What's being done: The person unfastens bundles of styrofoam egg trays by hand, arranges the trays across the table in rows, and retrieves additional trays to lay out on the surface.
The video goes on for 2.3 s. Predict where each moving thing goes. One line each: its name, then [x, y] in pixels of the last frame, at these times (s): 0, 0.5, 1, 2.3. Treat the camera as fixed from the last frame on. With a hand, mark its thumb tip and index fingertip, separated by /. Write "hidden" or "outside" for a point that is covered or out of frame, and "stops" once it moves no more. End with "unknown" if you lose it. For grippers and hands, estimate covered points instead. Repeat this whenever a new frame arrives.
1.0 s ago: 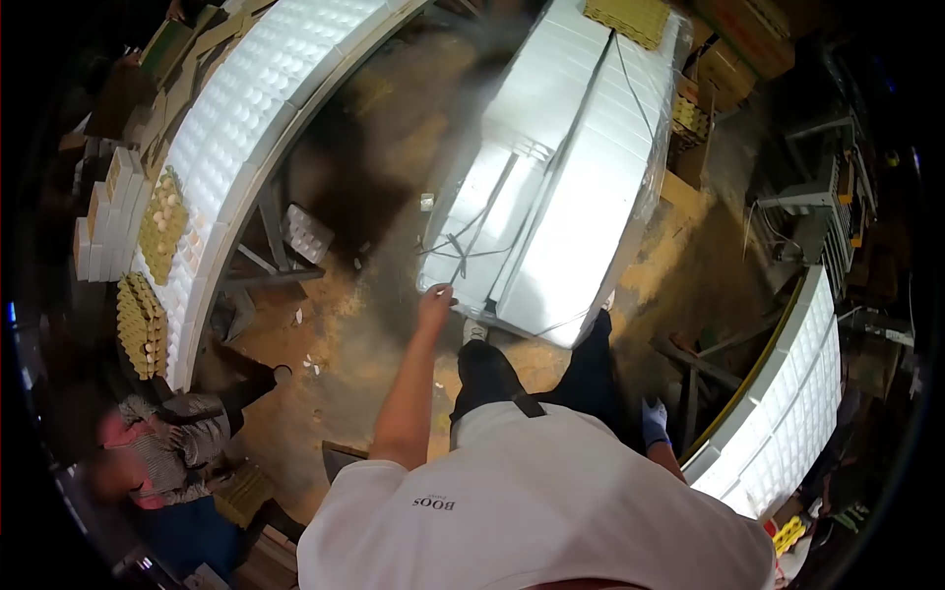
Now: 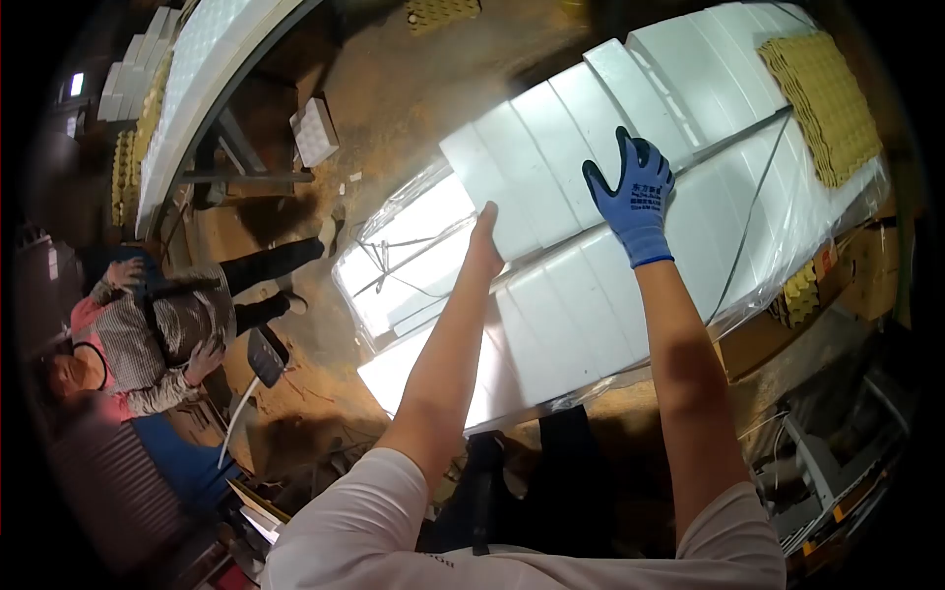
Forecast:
stack of white styrofoam egg trays: [549, 155] [304, 403] outside [229, 538]
left hand: [491, 202]/[507, 200] [334, 398]/[360, 362] outside [224, 541]/[229, 544]
right hand: [589, 166]/[621, 130] [599, 285]/[565, 253] [292, 538]/[292, 511] [234, 498]/[242, 499]

